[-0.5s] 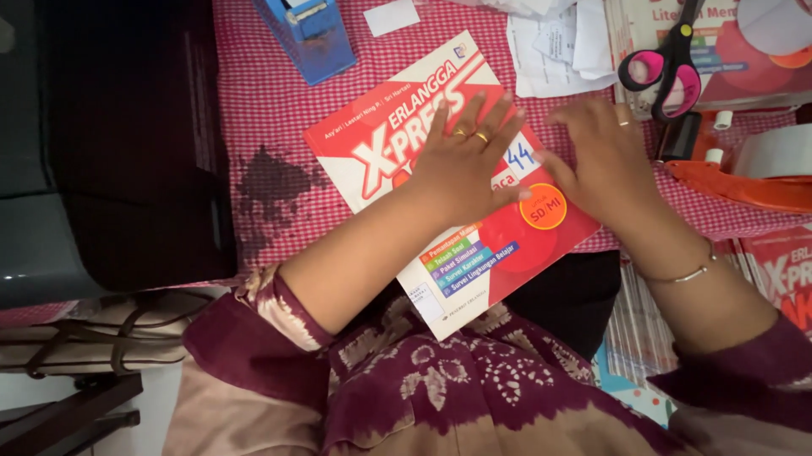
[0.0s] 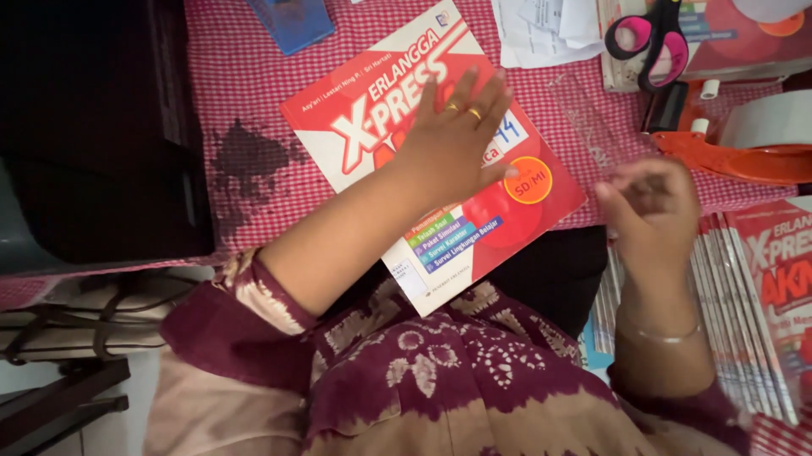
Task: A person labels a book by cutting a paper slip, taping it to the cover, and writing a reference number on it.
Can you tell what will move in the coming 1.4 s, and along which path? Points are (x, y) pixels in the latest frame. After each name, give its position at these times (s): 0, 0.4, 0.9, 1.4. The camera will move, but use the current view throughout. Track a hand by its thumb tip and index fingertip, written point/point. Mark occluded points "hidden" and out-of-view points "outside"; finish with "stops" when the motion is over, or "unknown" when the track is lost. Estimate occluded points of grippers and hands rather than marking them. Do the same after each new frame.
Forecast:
red and white Erlangga X-Press book labeled 44: (433, 155) (433, 155) (455, 160) (429, 154)
left hand: (519, 175)/(509, 92) (521, 195)/(531, 137) (512, 256)/(482, 256) (399, 254)/(399, 242)
right hand: (597, 182)/(622, 176) (659, 208)/(666, 205) (613, 236)/(627, 236) (588, 241)/(570, 260)

